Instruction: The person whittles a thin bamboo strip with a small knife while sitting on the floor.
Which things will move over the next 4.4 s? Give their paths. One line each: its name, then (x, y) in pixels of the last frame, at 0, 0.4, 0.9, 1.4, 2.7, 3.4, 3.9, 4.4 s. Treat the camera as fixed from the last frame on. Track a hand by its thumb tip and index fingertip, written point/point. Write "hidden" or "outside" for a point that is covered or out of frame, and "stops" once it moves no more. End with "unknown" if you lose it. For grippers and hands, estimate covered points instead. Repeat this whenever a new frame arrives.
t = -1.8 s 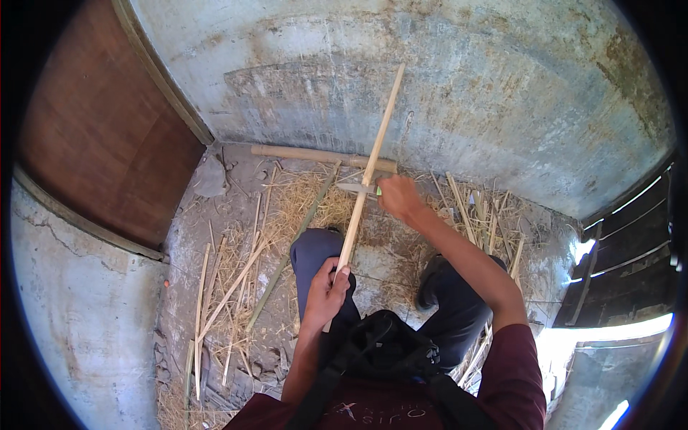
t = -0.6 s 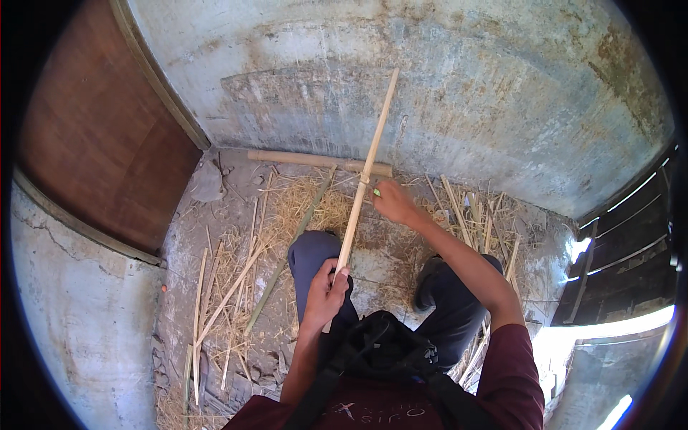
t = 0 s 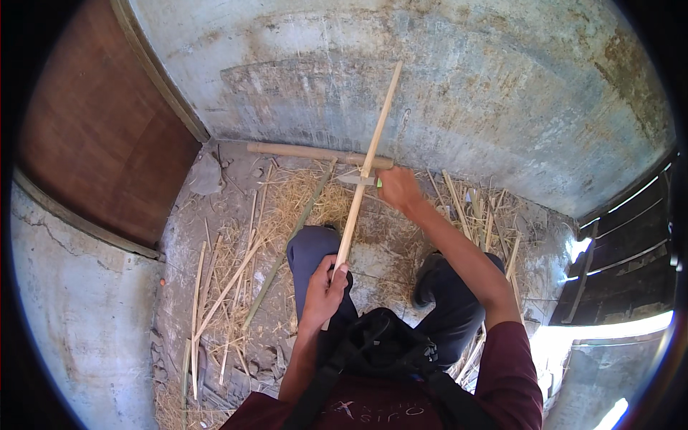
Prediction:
small knife with green handle: (369, 181) (370, 180) (371, 178) (373, 160) (359, 195) (344, 217) (342, 226) (344, 225)
left hand: (343, 266)/(346, 266) (344, 267)/(345, 267) (342, 266)/(345, 266) (340, 265)/(345, 266) (327, 262)/(342, 266) (334, 263)/(343, 267) stops
right hand: (379, 189)/(379, 186) (378, 191)/(377, 187) (378, 190)/(378, 186) (380, 172)/(380, 168) (366, 204)/(365, 190) (358, 227)/(363, 217) (354, 237)/(360, 230) (358, 234)/(363, 228)

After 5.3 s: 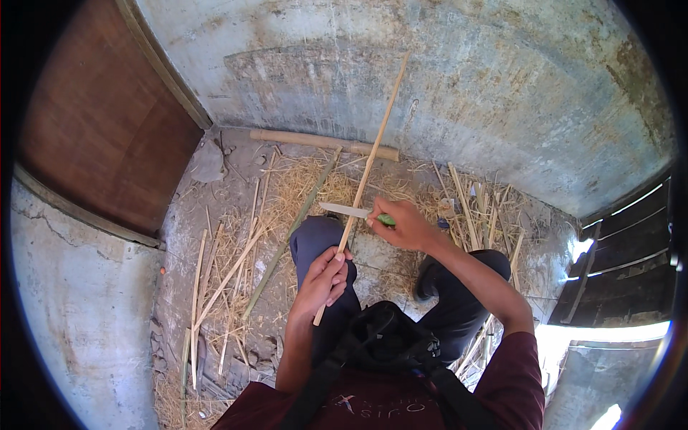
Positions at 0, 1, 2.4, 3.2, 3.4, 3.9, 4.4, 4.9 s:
small knife with green handle: (358, 213) (349, 222) (360, 209) (368, 189) (370, 182) (385, 169) (375, 181) (370, 192)
left hand: (341, 253)/(351, 260) (337, 249)/(352, 261) (339, 253)/(352, 263) (349, 257)/(353, 264) (354, 260)/(353, 263) (360, 260)/(355, 263) (355, 260)/(352, 264) (350, 257)/(352, 264)
right hand: (374, 221)/(377, 214) (364, 230)/(371, 225) (376, 216)/(380, 211) (386, 198)/(385, 193) (388, 195)/(389, 192) (398, 183)/(398, 181) (396, 190)/(394, 187) (389, 198)/(386, 193)

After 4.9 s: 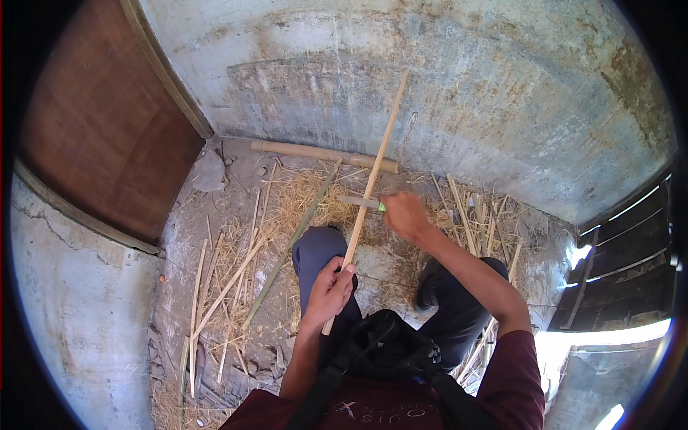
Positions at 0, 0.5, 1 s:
small knife with green handle: (371, 203) (380, 184) (378, 170)
right hand: (389, 209)/(386, 204) (391, 197)/(389, 192) (394, 178)/(395, 176)

